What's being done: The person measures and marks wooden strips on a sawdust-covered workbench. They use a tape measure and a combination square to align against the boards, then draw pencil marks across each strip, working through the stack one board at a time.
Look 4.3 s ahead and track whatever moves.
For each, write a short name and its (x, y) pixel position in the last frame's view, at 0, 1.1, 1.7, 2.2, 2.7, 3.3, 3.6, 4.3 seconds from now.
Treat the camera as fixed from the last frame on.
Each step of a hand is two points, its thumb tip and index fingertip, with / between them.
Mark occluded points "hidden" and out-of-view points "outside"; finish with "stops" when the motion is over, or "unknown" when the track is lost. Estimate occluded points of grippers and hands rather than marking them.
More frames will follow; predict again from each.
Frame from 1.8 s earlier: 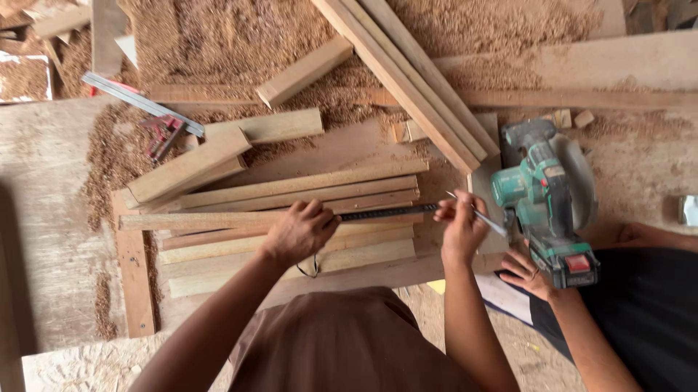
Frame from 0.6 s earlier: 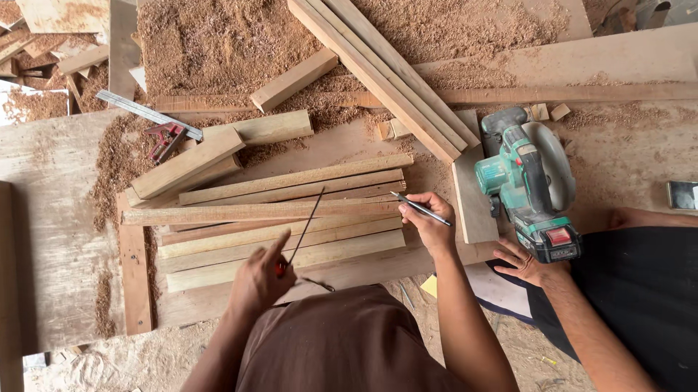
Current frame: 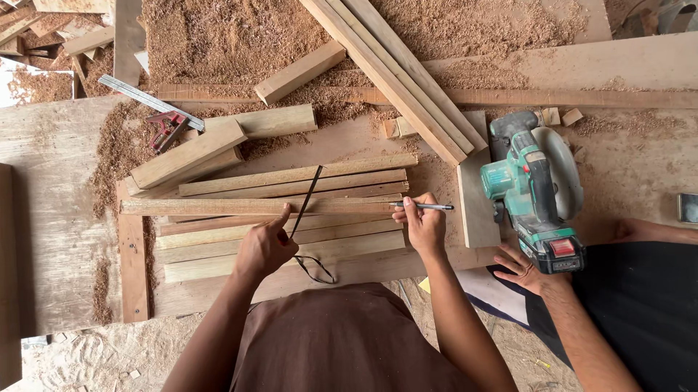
red tape measure: (284, 242) (295, 282) (241, 282) (79, 249) (84, 240) stops
silver and black pen: (423, 206) (315, 255) (208, 305) (293, 328) (218, 329) (403, 248) (468, 180) (459, 168)
long wooden strip: (264, 206) (267, 181) (267, 181) (267, 181) (267, 181) (267, 181) (273, 190) (285, 190)
left hand: (292, 242)/(293, 202) (295, 308)/(280, 274) (198, 285)/(232, 279) (52, 248)/outside (213, 320)/(249, 300) (277, 193)/(275, 125) (297, 166)/(311, 122) (298, 159)/(316, 116)
right hand: (403, 187)/(407, 197) (295, 252)/(297, 255) (166, 341)/(192, 291) (280, 305)/(288, 292) (205, 331)/(222, 328) (383, 219)/(404, 213) (446, 149)/(460, 148) (434, 147)/(451, 146)

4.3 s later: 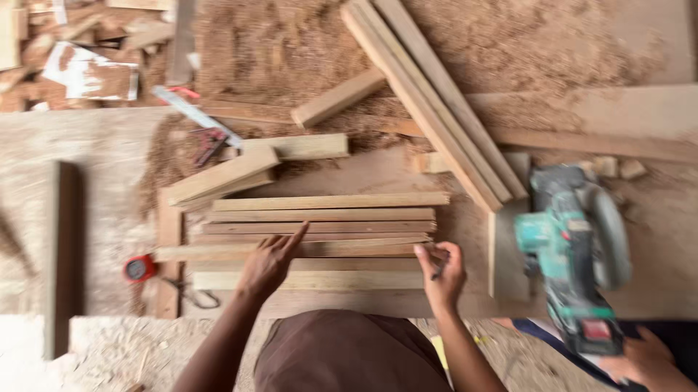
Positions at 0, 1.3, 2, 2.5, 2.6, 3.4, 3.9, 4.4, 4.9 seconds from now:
silver and black pen: (438, 268) (417, 285) (447, 291) (421, 328) (417, 322) (403, 316) (440, 265) (448, 256) (445, 254)
combination square with red head: (207, 130) (278, 187) (409, 261) (398, 290) (395, 292) (387, 306) (399, 317) stops
long wooden strip: (292, 249) (285, 263) stops
left hand: (291, 246)/(308, 214) (294, 226)/(269, 179) (383, 283)/(403, 237) (386, 293)/(399, 256) (384, 289)/(401, 248) (387, 281)/(401, 254) (386, 286)/(400, 256) (385, 286)/(403, 257) (381, 283)/(400, 256)
right hand: (417, 245)/(436, 244) (388, 282)/(404, 253) (416, 262)/(415, 254) (407, 303)/(399, 304) (404, 299)/(396, 301) (400, 301)/(404, 293) (415, 254)/(415, 249) (413, 250)/(419, 254) (409, 249)/(416, 254)

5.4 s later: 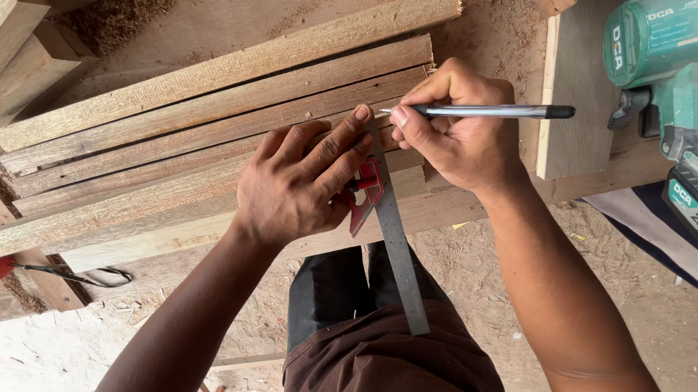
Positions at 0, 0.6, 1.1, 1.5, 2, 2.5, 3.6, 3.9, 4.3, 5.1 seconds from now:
silver and black pen: (480, 111) (477, 114) (465, 125) (461, 128) (462, 128) (463, 128) (451, 112) (467, 141) (474, 126) (476, 157)
combination square with red head: (387, 211) (381, 215) (379, 211) (378, 210) (376, 209) (376, 209) (377, 214) (373, 233) (340, 205) (345, 221)
long wooden strip: (207, 185) (207, 185) (207, 185) (207, 185) (207, 185) (207, 185) (207, 185) (207, 185) (184, 167) (179, 175)
left hand: (359, 179)/(371, 136) (345, 178)/(365, 143) (344, 179)/(362, 145) (338, 170)/(354, 148) (337, 174)/(358, 147) (337, 177)/(357, 148) (338, 179)/(355, 147) (320, 189)/(345, 146) (269, 169)/(258, 98) (292, 187)/(301, 145)
right hand: (400, 107)/(417, 110) (393, 113)/(412, 122) (385, 120)/(404, 126) (380, 120)/(399, 127) (377, 118)/(400, 128) (378, 115)/(397, 122) (419, 105)/(420, 106) (406, 153)/(416, 90) (393, 117)/(412, 66) (395, 122)/(412, 84)

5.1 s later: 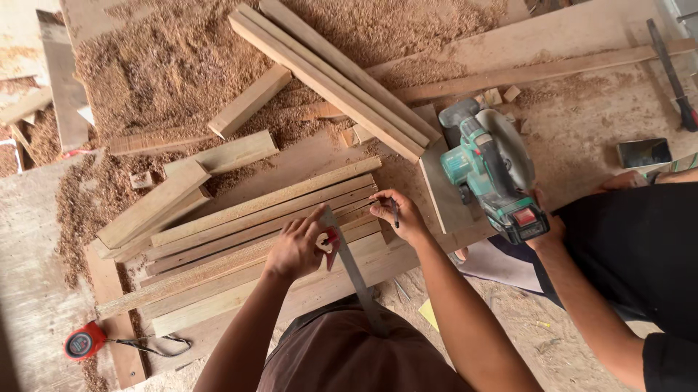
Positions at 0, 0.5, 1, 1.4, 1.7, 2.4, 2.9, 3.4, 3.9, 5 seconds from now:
silver and black pen: (395, 212) (382, 219) (378, 221) (382, 219) (383, 222) (380, 223) (378, 226) (383, 225) (387, 222) (426, 219)
combination square with red head: (347, 259) (323, 262) (325, 260) (352, 254) (361, 256) (361, 262) (362, 265) (364, 261) stops
long wooden strip: (245, 261) (241, 264) (240, 263) (245, 266) (247, 265) (255, 264) (256, 265) (264, 256) (267, 253) (262, 256)
left hand: (319, 245)/(323, 223) (299, 248)/(287, 204) (303, 248)/(288, 204) (338, 236)/(345, 214) (350, 235)/(362, 219) (343, 243)/(355, 225) (344, 247)/(354, 226) (335, 245)/(347, 223) (341, 246)/(351, 225) (342, 250)/(353, 222)
right hand: (362, 202)/(366, 191) (360, 213)/(372, 187) (357, 211)/(373, 185) (362, 206)/(370, 186) (363, 206)/(370, 187) (364, 210)/(370, 191) (363, 217)/(368, 200) (365, 222)/(370, 204) (368, 220)/(372, 203) (404, 200)/(394, 199)

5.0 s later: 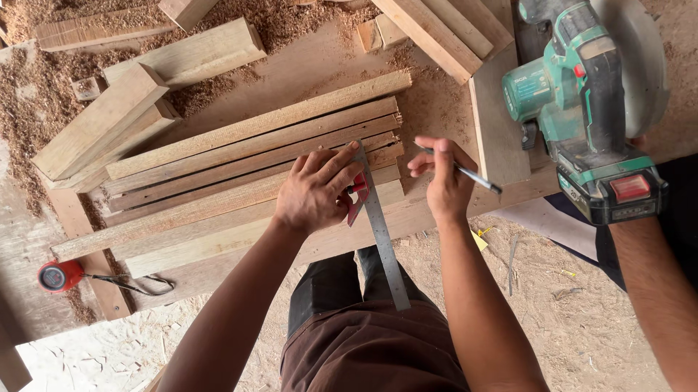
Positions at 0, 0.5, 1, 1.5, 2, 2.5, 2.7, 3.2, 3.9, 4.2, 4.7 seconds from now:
silver and black pen: (462, 170) (422, 147) (417, 143) (414, 144) (410, 143) (410, 152) (412, 161) (422, 160) (418, 185) (413, 177) (409, 171)
combination square with red head: (375, 216) (375, 217) (376, 217) (374, 217) (374, 217) (375, 215) (375, 215) (374, 225) (331, 249) (334, 254) (340, 244)
long wooden strip: (234, 201) (234, 201) (234, 201) (234, 201) (234, 201) (234, 201) (234, 201) (224, 204) (220, 219) (222, 221) (227, 221)
left hand: (343, 197)/(359, 164) (341, 200)/(361, 164) (341, 196)/(362, 163) (339, 197)/(358, 165) (339, 195)/(360, 163) (341, 196)/(360, 163) (345, 196)/(361, 163) (337, 197)/(344, 170) (307, 208)/(299, 184) (308, 217)/(302, 189) (317, 204)/(310, 178)
right hand: (435, 139)/(420, 135) (380, 143)/(384, 143) (376, 142)/(383, 145) (373, 145)/(382, 150) (371, 147)/(378, 149) (371, 150)/(378, 149) (371, 163)/(387, 170) (382, 165)/(384, 135) (384, 179)/(393, 153) (380, 178)/(387, 146) (382, 168)/(383, 138)

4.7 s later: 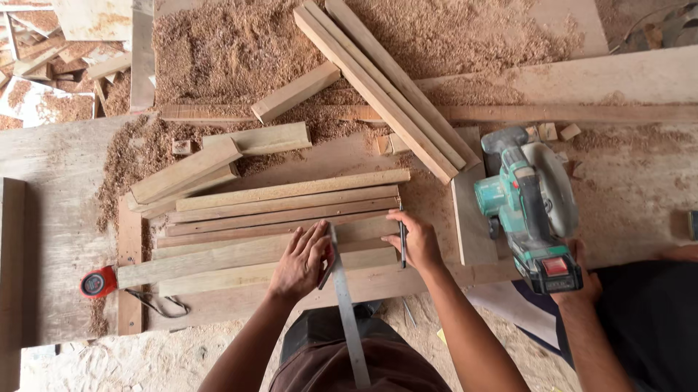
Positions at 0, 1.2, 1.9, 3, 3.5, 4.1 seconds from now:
combination square with red head: (341, 290) (372, 284) stops
long wooden strip: (260, 254) (274, 252) stops
left hand: (329, 254)/(328, 233) (353, 268)/(362, 249) stops
right hand: (382, 235)/(386, 212) (384, 242)/(390, 225) (373, 247)/(381, 222) (398, 215)/(395, 204) (378, 225)/(384, 230) (373, 224)/(380, 229)

